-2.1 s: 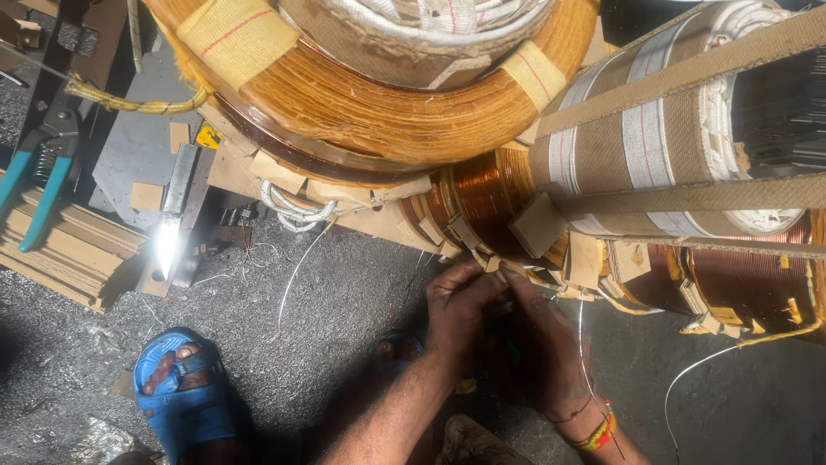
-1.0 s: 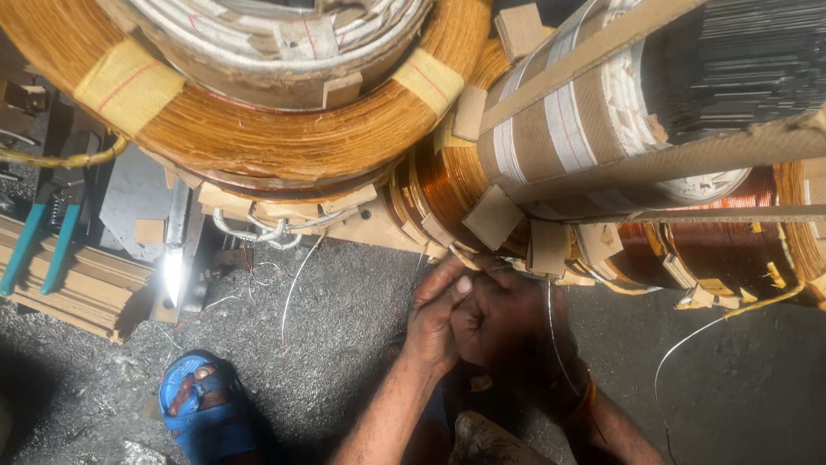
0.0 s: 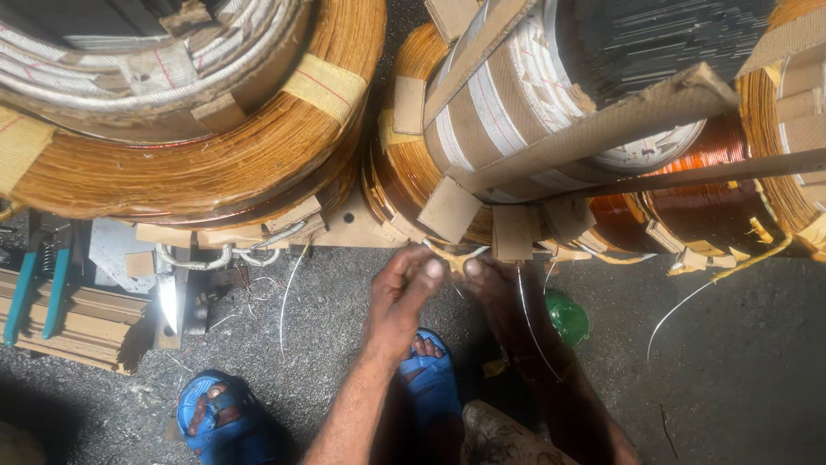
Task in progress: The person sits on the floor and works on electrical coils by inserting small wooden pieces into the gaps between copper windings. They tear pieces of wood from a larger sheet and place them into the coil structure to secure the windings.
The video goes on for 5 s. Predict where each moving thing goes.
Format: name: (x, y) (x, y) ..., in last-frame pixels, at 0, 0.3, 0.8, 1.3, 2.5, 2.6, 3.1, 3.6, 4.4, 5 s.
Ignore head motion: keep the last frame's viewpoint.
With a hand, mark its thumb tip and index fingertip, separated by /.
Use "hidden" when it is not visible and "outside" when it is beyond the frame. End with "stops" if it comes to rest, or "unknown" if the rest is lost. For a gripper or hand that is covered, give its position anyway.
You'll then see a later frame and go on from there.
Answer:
small tan paper wrap: (454, 261) (449, 265) (465, 261) (458, 254) (460, 257) (458, 253) (454, 262) (451, 260) (447, 254) (429, 244)
left hand: (434, 266)/(442, 266) (445, 256)/(443, 253) (457, 249)/(450, 259) (444, 246)/(434, 237) (435, 243)/(444, 242) (436, 244)/(444, 242) (434, 248)/(444, 247) (436, 246)/(442, 253) (449, 267)/(445, 257) (437, 273)/(434, 246)
right hand: (473, 260)/(458, 260) (464, 279)/(461, 280) (550, 354)/(564, 332) (550, 331)/(556, 316) (462, 303)/(458, 288) (457, 320)/(448, 297) (464, 317)/(459, 293) (481, 292)/(470, 283) (464, 262)/(478, 260) (433, 326)/(443, 282)

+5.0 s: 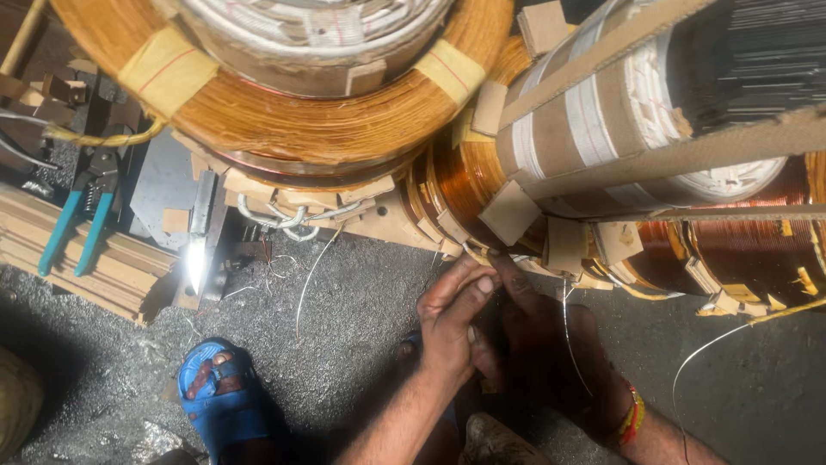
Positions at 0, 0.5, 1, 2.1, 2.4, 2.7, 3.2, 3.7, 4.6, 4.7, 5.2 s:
small tan paper wrap: (481, 257) (499, 268) (509, 265) (507, 269) (500, 264) (508, 261) (508, 261) hidden hidden hidden hidden
left hand: (485, 288)/(485, 261) (487, 271)/(484, 271) (507, 268)/(512, 267) (500, 270)/(504, 271) (486, 259)/(499, 269) (492, 278)/(502, 261) (502, 260)/(502, 281) (403, 386)/(363, 346) outside outside outside
right hand: (479, 338)/(494, 296) (522, 320)/(529, 307) (534, 290)/(526, 280) (528, 315)/(529, 289) (519, 290)/(521, 262) (536, 287)/(546, 278) (565, 324)/(572, 313) outside outside/(462, 451) outside/(457, 450) outside

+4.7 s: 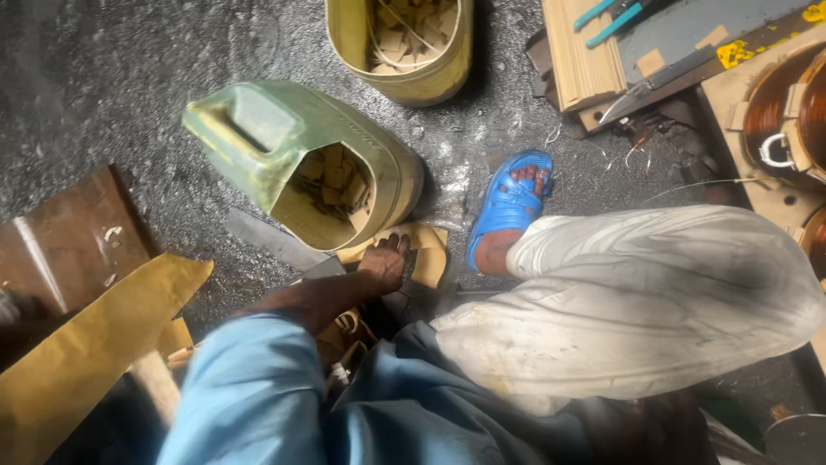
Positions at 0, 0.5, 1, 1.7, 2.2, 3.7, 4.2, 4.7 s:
long tan paper strip: (423, 247) (496, 174) outside outside (787, 437) outside stops
left hand: (418, 262)/(417, 235) (471, 147)/(461, 145) outside (513, 411)/(554, 325) (695, 360)/(655, 348) outside outside outside
right hand: (607, 388)/(638, 360) (626, 413)/(657, 382) outside (700, 399)/(801, 360) (800, 407)/outside outside outside outside

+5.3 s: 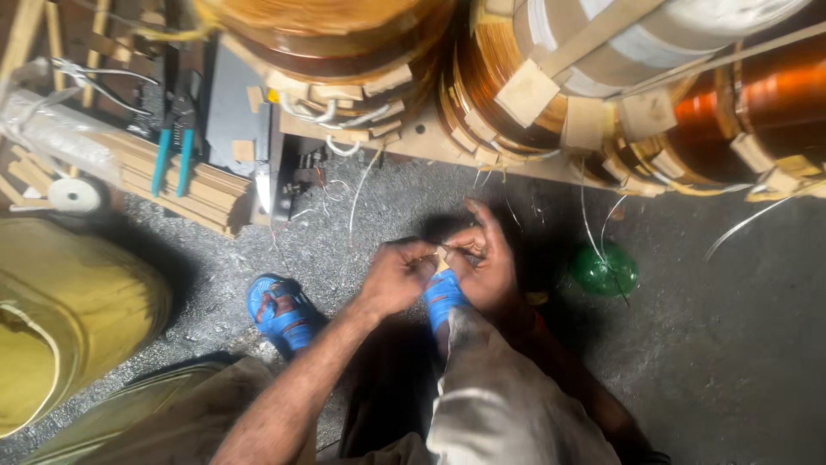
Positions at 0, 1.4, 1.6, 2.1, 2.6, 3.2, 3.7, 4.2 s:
short tan paper strip: (441, 260) (386, 249) (385, 254) (369, 266) (363, 270) (332, 215) (329, 210) (332, 173)
left hand: (431, 266)/(439, 258) (389, 229)/(391, 227) (392, 231)/(396, 230) (380, 250)/(392, 237) (369, 250)/(381, 239) (334, 203)/(336, 183) (327, 175)/(346, 169) (337, 178)/(346, 165)
right hand: (451, 254)/(474, 203) (593, 296)/(609, 285) (500, 292)/(520, 270) (391, 246)/(370, 227) (389, 240)/(371, 211) (385, 239)/(377, 211) (341, 192)/(332, 162) (345, 171)/(338, 160)

